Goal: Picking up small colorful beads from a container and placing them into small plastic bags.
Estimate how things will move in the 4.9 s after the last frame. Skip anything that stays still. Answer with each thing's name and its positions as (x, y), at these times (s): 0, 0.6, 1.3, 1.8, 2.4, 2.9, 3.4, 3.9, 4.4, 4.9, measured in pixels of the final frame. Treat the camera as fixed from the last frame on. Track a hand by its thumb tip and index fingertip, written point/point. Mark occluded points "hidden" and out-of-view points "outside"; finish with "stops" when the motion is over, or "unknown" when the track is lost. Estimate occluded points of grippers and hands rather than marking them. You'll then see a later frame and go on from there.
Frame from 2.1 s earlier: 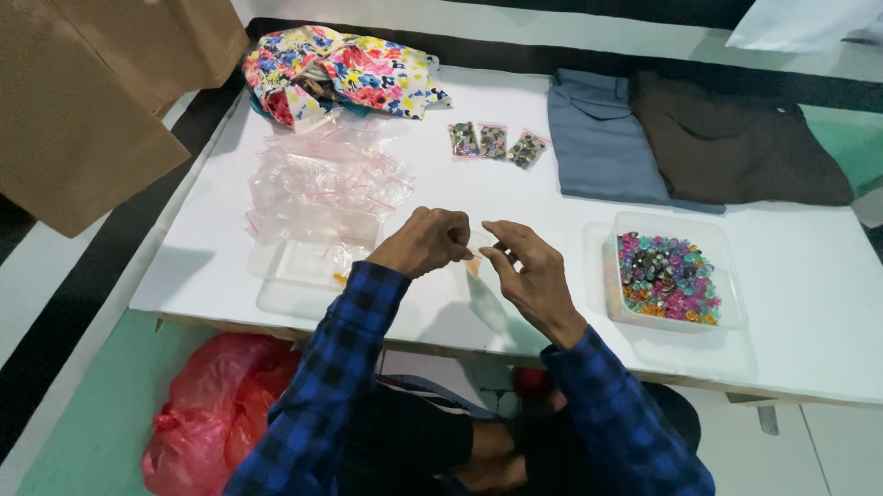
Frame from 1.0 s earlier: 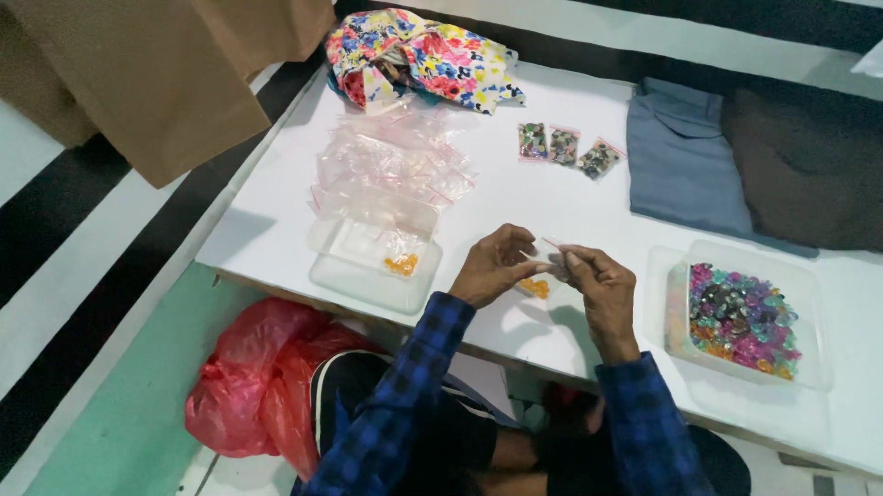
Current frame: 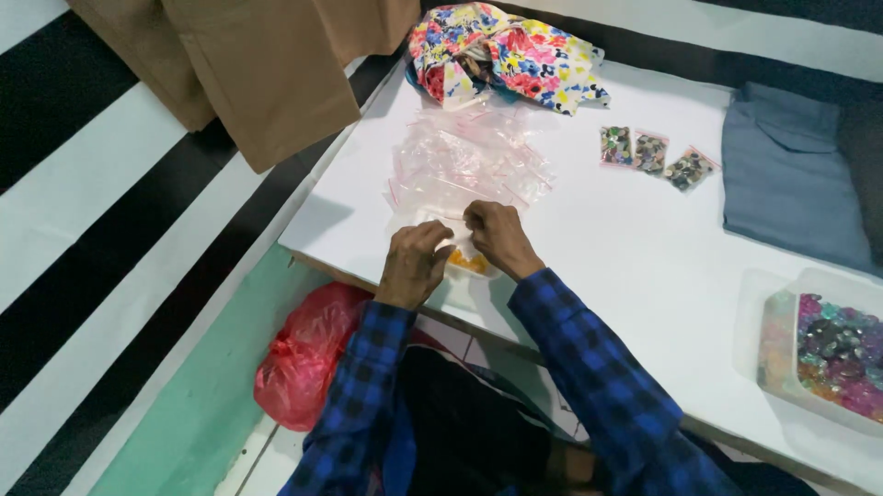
left hand: (453, 250)/(454, 235) (447, 256)/(452, 255) (467, 278)/(467, 261) (483, 282)/(473, 255) (653, 301)/(668, 295) (803, 353)/(814, 353) (785, 341)/(783, 344) (786, 337)/(811, 341) (791, 343)/(786, 349) (800, 340)/(804, 338)
right hand: (473, 222)/(464, 218) (466, 248)/(464, 240) (471, 242)/(462, 239) (479, 240)/(466, 233) (703, 272)/(700, 263) (844, 382)/(830, 370) (873, 364)/(865, 355) (818, 375)/(813, 364) (835, 377)/(831, 369) outside/(867, 349)

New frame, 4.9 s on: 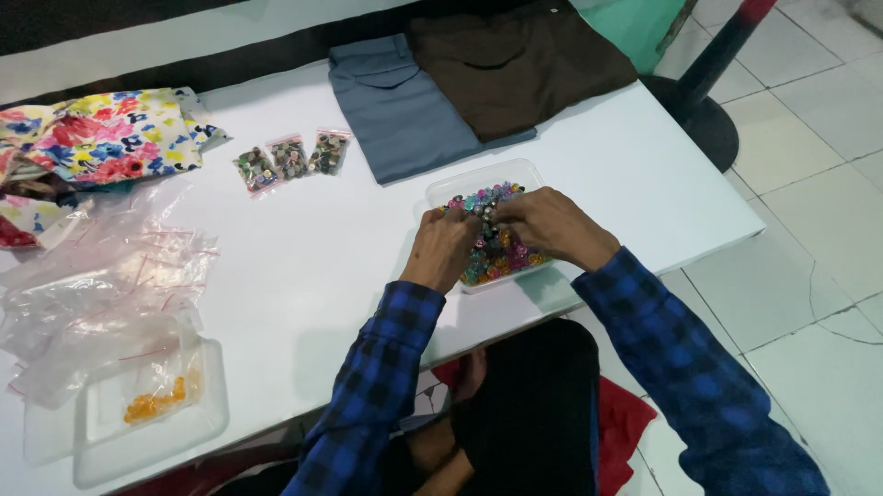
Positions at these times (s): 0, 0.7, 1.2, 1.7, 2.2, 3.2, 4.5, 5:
left hand: (472, 236)/(475, 232) (478, 237)/(478, 226) (471, 236)/(470, 225) (475, 234)/(473, 225) (473, 234)/(471, 226) (472, 232)/(473, 222) (465, 224)/(463, 214) (475, 231)/(469, 222)
right hand: (509, 223)/(494, 220) (502, 225)/(495, 214) (496, 221)/(497, 214) (502, 226)/(494, 216) (499, 229)/(493, 219) (500, 242)/(505, 235) (490, 239)/(492, 235) (482, 231)/(474, 215)

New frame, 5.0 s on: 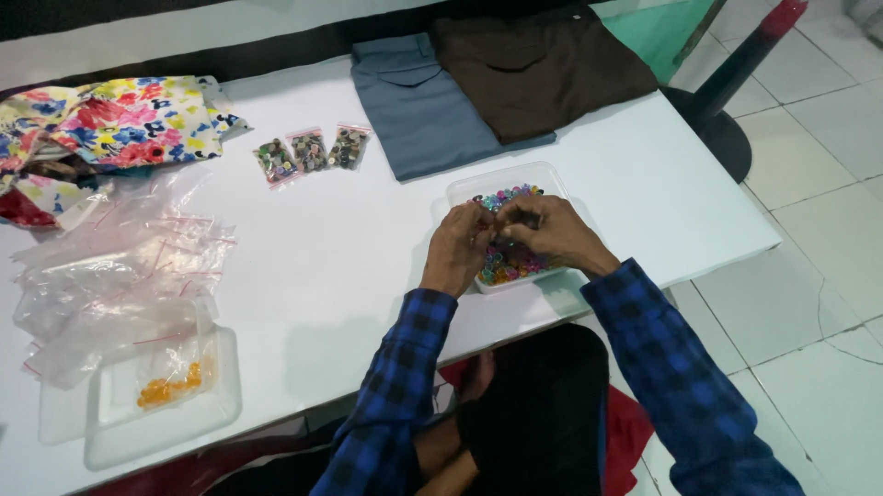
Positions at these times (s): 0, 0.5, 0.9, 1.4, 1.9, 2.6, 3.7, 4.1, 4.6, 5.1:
bunch of orange beads: hidden (500, 223) (498, 221) (387, 276) (349, 279) stops
left hand: (494, 233)/(489, 225) (496, 232)/(492, 219) (497, 224)/(494, 222) (381, 279)/(378, 277) (347, 284)/(344, 276) (344, 290)/(337, 266) (348, 291)/(337, 268) (346, 292)/(340, 271) (349, 296)/(329, 268) (453, 268)/(453, 257)
right hand: (503, 233)/(496, 217) (506, 230)/(493, 196) (504, 227)/(496, 205) (385, 282)/(378, 272) (348, 283)/(345, 266) (350, 285)/(343, 266) (349, 284)/(344, 270) (351, 282)/(348, 268) (353, 283)/(351, 249) (511, 249)/(500, 236)

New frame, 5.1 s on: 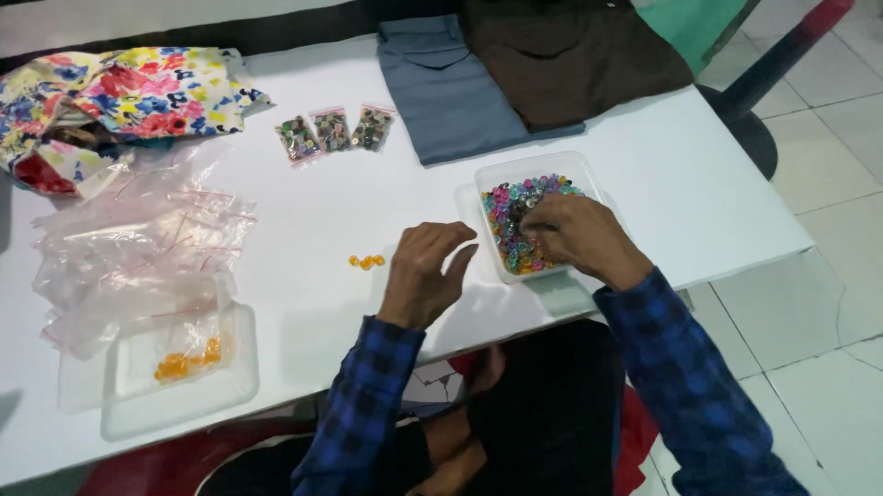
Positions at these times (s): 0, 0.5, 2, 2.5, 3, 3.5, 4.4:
left hand: (473, 249)/(474, 238) (506, 233)/(507, 230) (511, 228)/(512, 239) (520, 234)/(526, 239) (530, 229)/(539, 227) (542, 227)/(550, 225) (552, 204)/(545, 211)
right hand: (532, 233)/(521, 220) (546, 213)/(534, 201) (555, 223)/(546, 212) (562, 225)/(548, 212) (568, 222)/(552, 208) (570, 222)/(561, 206) (574, 214)/(567, 197)

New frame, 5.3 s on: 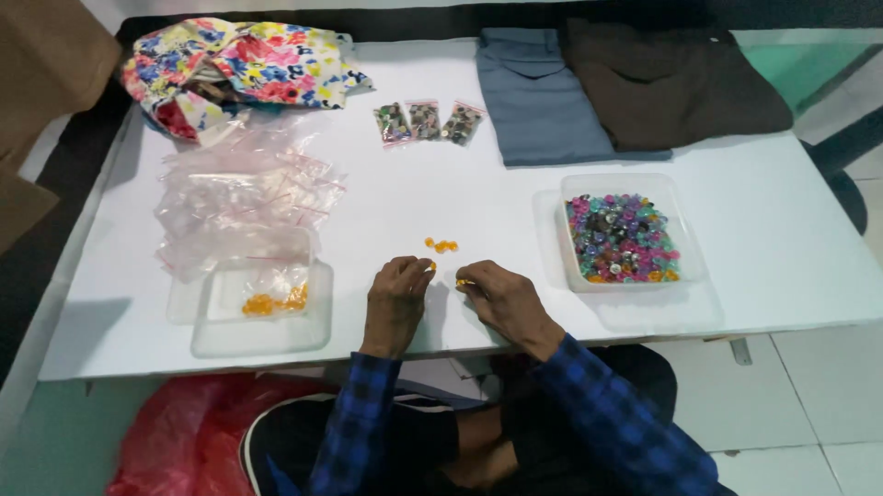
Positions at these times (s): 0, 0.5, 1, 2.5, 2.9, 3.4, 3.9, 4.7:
small clear zip bag with red seal: hidden hidden hidden hidden (313, 223) (332, 193) (416, 236) (447, 240)
few orange beads: (462, 282) (441, 262) stops
left hand: (430, 272)/(429, 265) (431, 269)/(432, 247) (431, 267)/(432, 238) (338, 263)/(322, 237) (340, 259)/(323, 234) (354, 237)/(331, 228) (406, 247)/(377, 227) (453, 251)/(455, 253)
right hand: (464, 286)/(457, 276) (441, 267)/(441, 255) (442, 264)/(443, 237) (317, 215)/(321, 203) (331, 218)/(339, 209) (361, 195)/(360, 183) (440, 240)/(434, 230) (461, 262)/(447, 254)

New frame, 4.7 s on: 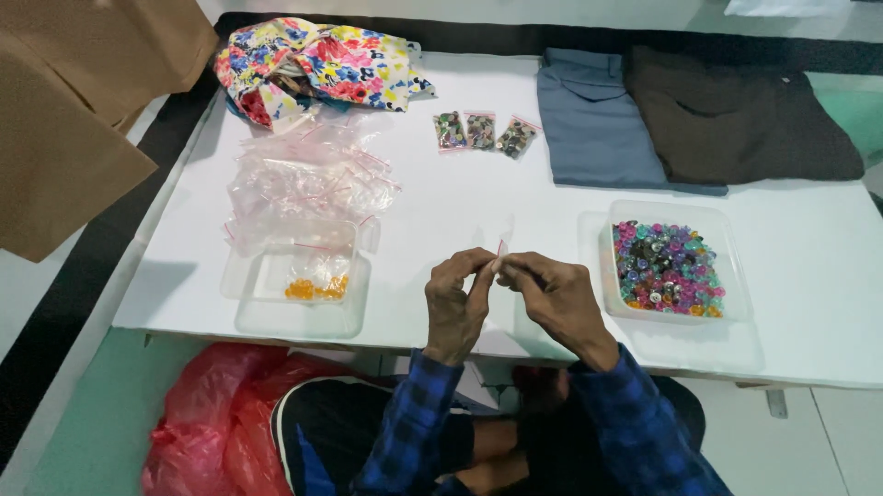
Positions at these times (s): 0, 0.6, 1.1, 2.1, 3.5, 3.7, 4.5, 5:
small clear zip bag with red seal: (497, 248) (492, 260) (506, 286) (497, 319) (464, 275) (462, 272) (463, 278) (447, 270)
left hand: (501, 260)/(503, 261) (482, 265)/(486, 270) (501, 303)/(510, 283) (485, 321)/(493, 312) (448, 276)/(451, 273) (450, 272)/(452, 264) (455, 272)/(454, 263) (435, 265)/(435, 256)
right hand: (507, 271)/(495, 261) (524, 271)/(502, 269) (527, 299)/(515, 302) (518, 321)/(505, 316) (512, 270)/(508, 264) (515, 272)/(507, 267) (474, 264)/(466, 248) (485, 273)/(482, 249)

